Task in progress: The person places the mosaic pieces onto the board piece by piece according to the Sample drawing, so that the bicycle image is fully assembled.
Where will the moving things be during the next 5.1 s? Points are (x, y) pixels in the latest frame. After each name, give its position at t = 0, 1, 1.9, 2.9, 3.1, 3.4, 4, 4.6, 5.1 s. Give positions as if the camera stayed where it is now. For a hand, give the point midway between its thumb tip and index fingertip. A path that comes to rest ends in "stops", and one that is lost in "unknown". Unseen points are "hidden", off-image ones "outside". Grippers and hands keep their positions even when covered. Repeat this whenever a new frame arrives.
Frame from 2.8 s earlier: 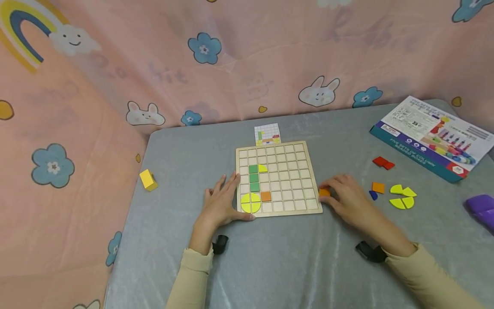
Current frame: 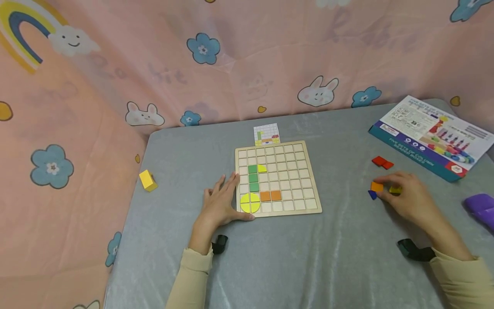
orange square tile: (377, 186) (298, 185) (286, 194) stops
blue semicircle tile: (372, 195) (372, 195) (372, 195) (372, 195) (372, 195) (372, 193) (323, 194) (281, 204) (276, 204)
right hand: (380, 186) (304, 186) (294, 194) (360, 189) (367, 190) (367, 192) (325, 195) (288, 206) (284, 204)

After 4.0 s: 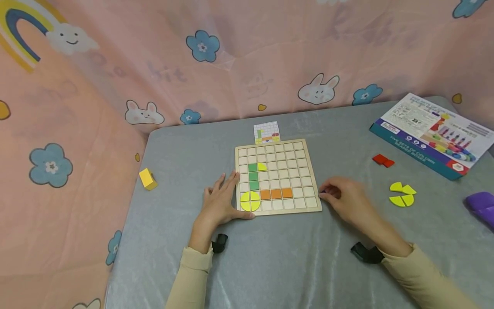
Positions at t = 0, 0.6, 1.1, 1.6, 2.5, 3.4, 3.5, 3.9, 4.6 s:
blue semicircle tile: (323, 192) (281, 203) (276, 203) stops
yellow quarter-circle tile: (398, 201) (398, 201) (398, 201) (398, 201) (397, 200) (329, 189) (320, 188) (302, 191) (298, 192)
right hand: (325, 194) (289, 204) (284, 203) (302, 196) (391, 197) (334, 188) (326, 187) (308, 188) (309, 188)

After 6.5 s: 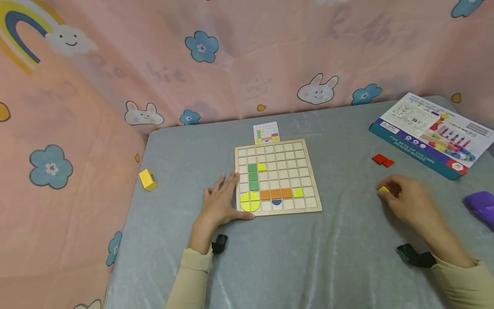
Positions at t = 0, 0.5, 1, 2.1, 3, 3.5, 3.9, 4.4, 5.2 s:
yellow quarter-circle tile: (384, 190) (337, 190) (309, 191) stops
yellow quarter-circle tile: (405, 193) (405, 193) (405, 193) (405, 193) (406, 197) (403, 196) (361, 193) (312, 199) (300, 201)
right hand: (382, 190) (340, 189) (314, 189) (353, 187) (411, 197) (405, 195) (358, 193) (317, 201) (308, 195)

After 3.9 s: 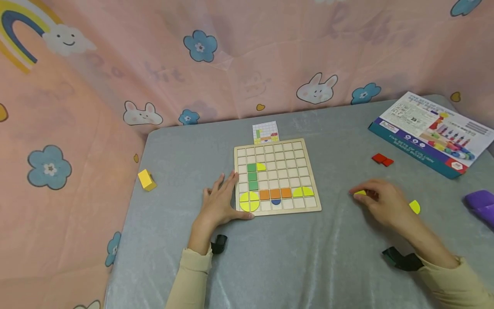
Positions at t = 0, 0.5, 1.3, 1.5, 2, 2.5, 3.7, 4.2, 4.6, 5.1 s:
yellow quarter-circle tile: (360, 193) (312, 199) (299, 201) stops
yellow quarter-circle tile: (415, 207) (415, 207) (415, 207) (415, 207) (415, 206) (414, 206) (357, 194) (311, 200) stops
right hand: (358, 193) (317, 200) (307, 195) (314, 192) (371, 196) (411, 203) (362, 192) (320, 198) (318, 197) (349, 176)

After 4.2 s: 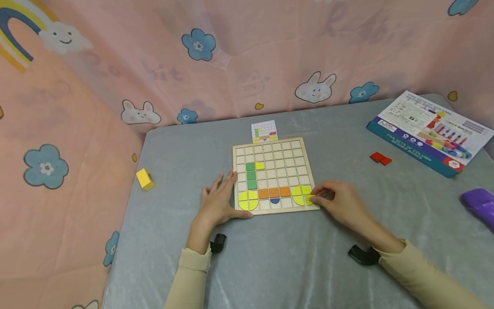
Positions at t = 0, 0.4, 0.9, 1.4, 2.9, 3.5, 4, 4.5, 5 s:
red square tile: (377, 157) (377, 157) (377, 157) (377, 157) (304, 178) stops
right hand: (318, 196) (316, 195) (347, 175) (377, 156) (307, 179) (343, 166) (392, 150) (387, 159) unknown

